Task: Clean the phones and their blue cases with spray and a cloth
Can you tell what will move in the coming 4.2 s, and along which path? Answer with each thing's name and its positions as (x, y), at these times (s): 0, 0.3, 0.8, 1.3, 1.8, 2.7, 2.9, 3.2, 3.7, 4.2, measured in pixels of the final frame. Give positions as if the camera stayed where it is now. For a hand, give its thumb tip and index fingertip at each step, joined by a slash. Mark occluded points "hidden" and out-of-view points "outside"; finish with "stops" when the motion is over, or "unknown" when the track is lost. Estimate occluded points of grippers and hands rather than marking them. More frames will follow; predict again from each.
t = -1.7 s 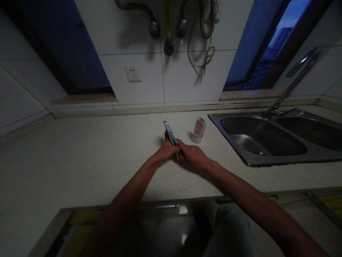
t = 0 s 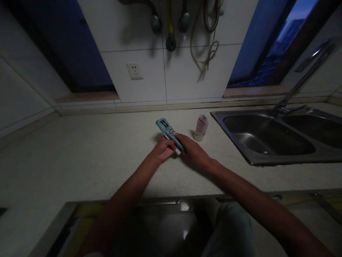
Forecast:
black-screen smartphone: (169, 140) (170, 140) (163, 133) (150, 138) (151, 140) (151, 141) (148, 144) stops
blue cartoon phone case: (172, 135) (174, 133) (186, 130) (179, 138) (167, 150) (167, 150) (167, 155) (167, 155) (159, 153) (159, 153)
small grey cloth: hidden hidden (180, 151) (180, 151) (180, 151) (180, 149) (181, 150) (184, 151) (188, 152) (188, 152)
left hand: (173, 148)/(175, 136) (172, 146)/(176, 137) (170, 128)/(167, 133) (159, 140)/(148, 136) (159, 141)/(147, 138) (161, 135)/(148, 131) (175, 144)/(176, 137) (179, 146)/(177, 141) (179, 143)/(180, 139) (183, 140)/(181, 134)
right hand: (181, 149)/(173, 137) (185, 144)/(180, 139) (194, 130)/(195, 124) (184, 137)/(187, 134) (177, 152)/(177, 143) (186, 150)/(184, 146) (187, 149)/(185, 149) (190, 147)/(189, 148) (206, 123)/(214, 117) (202, 125)/(202, 126)

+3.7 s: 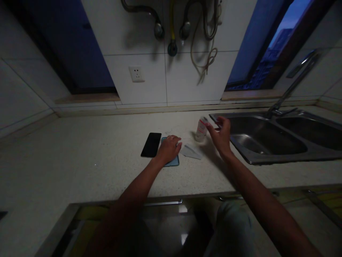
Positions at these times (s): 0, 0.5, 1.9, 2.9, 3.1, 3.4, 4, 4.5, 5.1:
clear bottle with pink label: (201, 129) (201, 127) (191, 138) (209, 127) (208, 127) (209, 127) (208, 127) (207, 127) (195, 138)
small grey cloth: (191, 151) (191, 151) (191, 151) (194, 150) (181, 139) (178, 142) (175, 142) (178, 145) (177, 145)
left hand: (180, 143)/(182, 140) (185, 141)/(183, 135) (183, 141)/(185, 142) (191, 148)/(190, 150) (177, 132)/(180, 136) (171, 131)/(179, 135) (175, 134)/(175, 135) (175, 135)/(177, 138) (179, 138)/(178, 138)
right hand: (207, 124)/(214, 118) (203, 126)/(202, 127) (199, 130)/(196, 134) (220, 121)/(213, 123) (219, 122)/(212, 124) (220, 122)/(213, 123) (220, 121)/(213, 123) (219, 120)/(213, 123) (191, 144)/(196, 135)

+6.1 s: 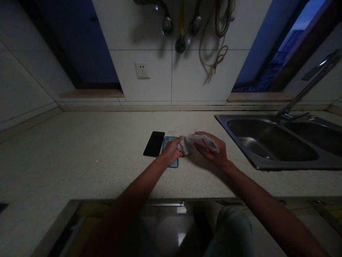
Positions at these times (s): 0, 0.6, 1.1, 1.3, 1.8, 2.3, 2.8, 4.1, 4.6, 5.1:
clear bottle with pink label: (204, 143) (213, 135) (209, 133) (211, 132) (206, 140) (202, 145) (222, 130) (219, 133) stops
small grey cloth: (184, 146) (183, 146) (178, 147) (177, 146) (177, 147) (177, 148) (175, 145) (186, 151) (194, 147) (195, 148)
left hand: (182, 137)/(185, 138) (180, 138)/(183, 136) (182, 137)/(183, 138) (182, 137)/(187, 137) (184, 137)/(180, 137) (185, 137)/(181, 138) (181, 133)/(180, 134) (188, 142)/(188, 143) (169, 137)/(164, 139) (168, 145)/(167, 146)
right hand: (196, 146)/(200, 137) (203, 137)/(206, 135) (214, 128)/(212, 129) (210, 129)/(210, 130) (198, 141)/(201, 134) (194, 146)/(198, 136) (211, 130)/(219, 124) (188, 148)/(186, 147) (198, 136)/(197, 138) (196, 137)/(195, 140)

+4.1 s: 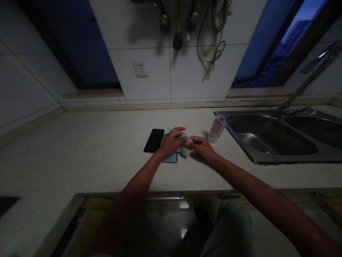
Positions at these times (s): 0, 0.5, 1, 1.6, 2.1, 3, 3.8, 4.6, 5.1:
blue cartoon phone case: (170, 151) (170, 151) (174, 149) (181, 153) (180, 149) (178, 146) (173, 141) (173, 143) (170, 140)
small grey cloth: (185, 146) (193, 142) (193, 143) (191, 150) (192, 151) (192, 137) (169, 139) (170, 144) (175, 141)
left hand: (187, 138)/(187, 139) (168, 134)/(164, 136) (168, 141)/(167, 143) (180, 138)/(178, 140) (181, 142)/(184, 142) (176, 131)/(187, 136) (167, 129)/(175, 132) (165, 128)/(179, 129) (159, 127)/(173, 125)
right hand: (186, 143)/(185, 143) (197, 132)/(195, 134) (195, 133)/(194, 135) (189, 139)/(190, 141) (189, 139)/(189, 140) (193, 127)/(197, 127) (171, 144)/(167, 139) (171, 150)/(166, 142) (177, 147)/(174, 145)

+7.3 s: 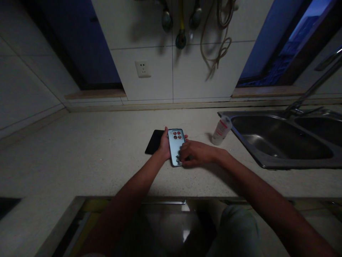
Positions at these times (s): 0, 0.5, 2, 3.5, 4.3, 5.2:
small grey cloth: (180, 158) (183, 142) (172, 157) (174, 154) (184, 143) hidden
left hand: (167, 128)/(183, 132) (169, 128)/(182, 132) (168, 128)/(185, 133) (169, 127)/(183, 133) (174, 126)/(181, 135) (186, 136)/(188, 128)
right hand: (183, 164)/(184, 166) (184, 144)/(184, 144) (175, 162)/(172, 163) (174, 159)/(171, 152) (181, 143)/(181, 143) (190, 127)/(192, 128)

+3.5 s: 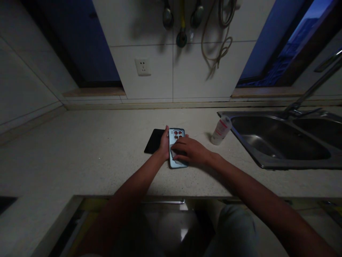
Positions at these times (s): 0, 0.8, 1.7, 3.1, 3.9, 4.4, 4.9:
small grey cloth: (174, 153) (184, 142) hidden (192, 123) (175, 135) (169, 162) (185, 133)
left hand: (169, 126)/(183, 132) (174, 125)/(181, 134) (185, 135)/(187, 127) (168, 126)/(187, 128) (166, 126)/(182, 127) (162, 125)/(178, 126) (169, 126)/(185, 127)
right hand: (173, 158)/(170, 151) (181, 142)/(181, 143) (190, 127)/(192, 127) (196, 127)/(191, 120) (177, 148)/(169, 145) (177, 163)/(169, 165) (189, 131)/(186, 129)

